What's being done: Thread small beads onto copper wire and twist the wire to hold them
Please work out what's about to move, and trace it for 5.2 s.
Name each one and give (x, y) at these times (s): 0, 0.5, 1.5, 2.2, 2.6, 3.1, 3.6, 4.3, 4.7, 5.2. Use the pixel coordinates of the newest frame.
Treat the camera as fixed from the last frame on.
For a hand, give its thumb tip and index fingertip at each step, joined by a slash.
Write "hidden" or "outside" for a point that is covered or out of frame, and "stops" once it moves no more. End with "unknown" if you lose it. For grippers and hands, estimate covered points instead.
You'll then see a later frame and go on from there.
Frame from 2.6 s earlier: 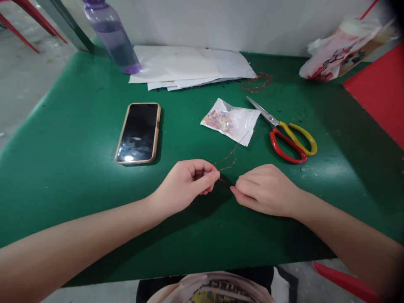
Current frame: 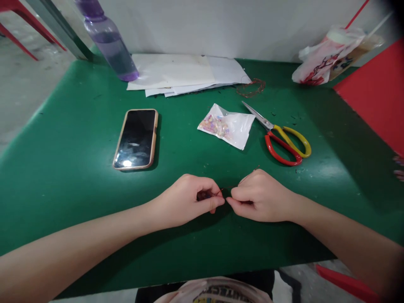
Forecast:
copper wire strands with threaded beads: (223, 195) (220, 192) (212, 181) (214, 185) (213, 187) (217, 188) (219, 189) (221, 182) stops
left hand: (224, 200)/(221, 207) (222, 199)/(218, 205) (214, 190)/(211, 196) (218, 192)/(214, 196) (218, 191)/(216, 194) (220, 196)/(221, 198) (220, 193)/(222, 195) (222, 185)/(222, 188) stops
right hand: (230, 200)/(249, 206) (235, 192)/(257, 197) (246, 178)/(265, 179) (228, 188)/(215, 177) (233, 187)/(218, 176) (226, 192)/(221, 188) (226, 191)/(223, 189) (231, 187)/(226, 185) (233, 190)/(225, 186) (230, 188)/(222, 185)

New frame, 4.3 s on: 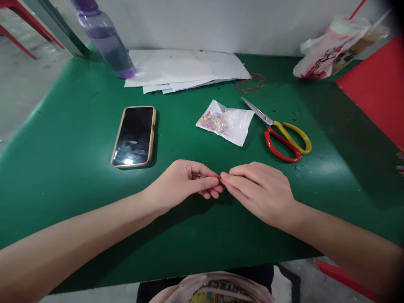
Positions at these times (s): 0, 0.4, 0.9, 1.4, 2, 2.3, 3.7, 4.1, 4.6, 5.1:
copper wire strands with threaded beads: (219, 178) (218, 177) (217, 178) (218, 184) (218, 189) (217, 191) (220, 185) (221, 186) (225, 197) (221, 186)
left hand: (220, 181)/(221, 184) (218, 179)/(220, 181) (218, 179)/(219, 183) (220, 187)/(219, 191) (219, 194)/(216, 198) (219, 197)/(216, 201) (220, 187)/(223, 185) (221, 190)/(223, 187) (225, 203)/(227, 201) (221, 187)/(223, 192)
right hand: (229, 183)/(225, 182) (232, 186)/(223, 182) (229, 184)/(220, 181) (227, 189)/(221, 188) (224, 193)/(219, 192) (224, 194)/(219, 196) (228, 192)/(224, 188) (228, 194)/(225, 192) (229, 201)/(231, 199) (230, 195)/(226, 188)

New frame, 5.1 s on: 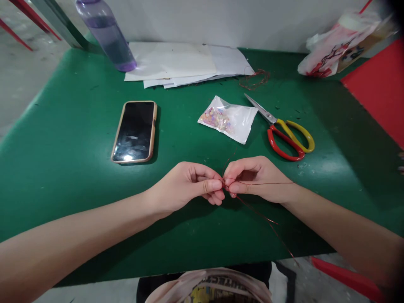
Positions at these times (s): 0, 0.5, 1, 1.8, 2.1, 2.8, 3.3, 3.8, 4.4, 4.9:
copper wire strands with threaded beads: (224, 183) (223, 180) (224, 184) (228, 200) (225, 190) (216, 185) (218, 177) (217, 181) (217, 190) (218, 193)
left hand: (224, 184)/(226, 189) (223, 180)/(224, 185) (225, 185)/(222, 188) (230, 211)/(232, 210) (227, 197)/(234, 194) (218, 170)/(218, 181) (212, 164)/(214, 168) (203, 154)/(204, 155) (203, 156)/(205, 158) (209, 160)/(206, 167)
right hand: (233, 192)/(229, 185) (229, 193)/(227, 187) (231, 193)/(227, 186) (229, 210)/(222, 198) (227, 196)/(230, 192) (225, 189)/(220, 192) (226, 182)/(227, 185) (227, 185)/(226, 189) (225, 194)/(228, 206) (226, 197)/(244, 202)

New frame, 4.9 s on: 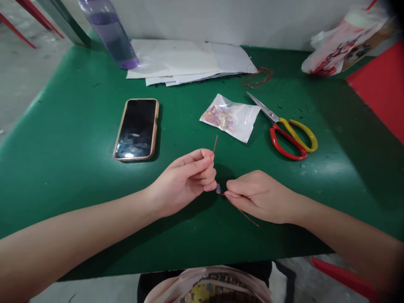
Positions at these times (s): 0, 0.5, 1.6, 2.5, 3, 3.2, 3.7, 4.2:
copper wire strands with threaded beads: (220, 191) (223, 194) (220, 189) (224, 173) (219, 167) (218, 169) (227, 189) (228, 178)
left hand: (211, 158)/(209, 164) (215, 161)/(214, 167) (210, 159)/(211, 162) (202, 151)/(219, 149) (219, 175)/(221, 164) (217, 172)/(220, 170) (228, 196)/(228, 194) (224, 179)/(231, 168)
right hand: (228, 195)/(247, 201) (230, 200)/(262, 202) (235, 194)/(265, 197) (245, 167)/(265, 179) (240, 165)/(255, 178) (238, 168)/(236, 188) (239, 190)/(237, 194) (237, 189)/(242, 191)

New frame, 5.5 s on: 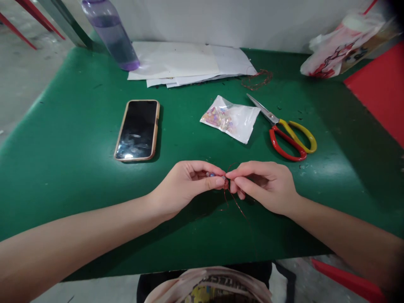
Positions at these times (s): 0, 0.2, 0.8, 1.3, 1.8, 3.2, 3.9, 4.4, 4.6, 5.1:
right hand: (238, 182)/(228, 179) (238, 186)/(227, 182) (236, 189)/(224, 192) (230, 198)/(222, 201) (234, 182)/(226, 179) (240, 186)/(241, 185) (235, 169)/(225, 163) (235, 164)/(231, 164) (239, 159)/(235, 160) (250, 146)/(245, 135)

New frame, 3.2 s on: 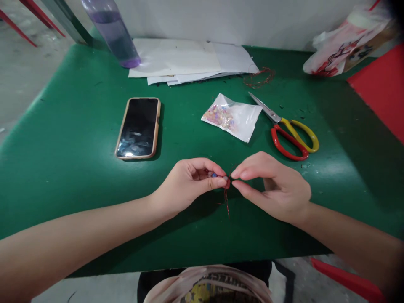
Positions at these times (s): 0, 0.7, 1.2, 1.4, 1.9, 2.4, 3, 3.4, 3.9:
right hand: (242, 185)/(243, 184) (237, 167)/(227, 161) (237, 163)/(233, 163) (241, 158)/(237, 159) (252, 145)/(248, 133) (237, 178)/(236, 181) (236, 181)/(236, 186) (240, 178)/(239, 179) (236, 181)/(236, 180)

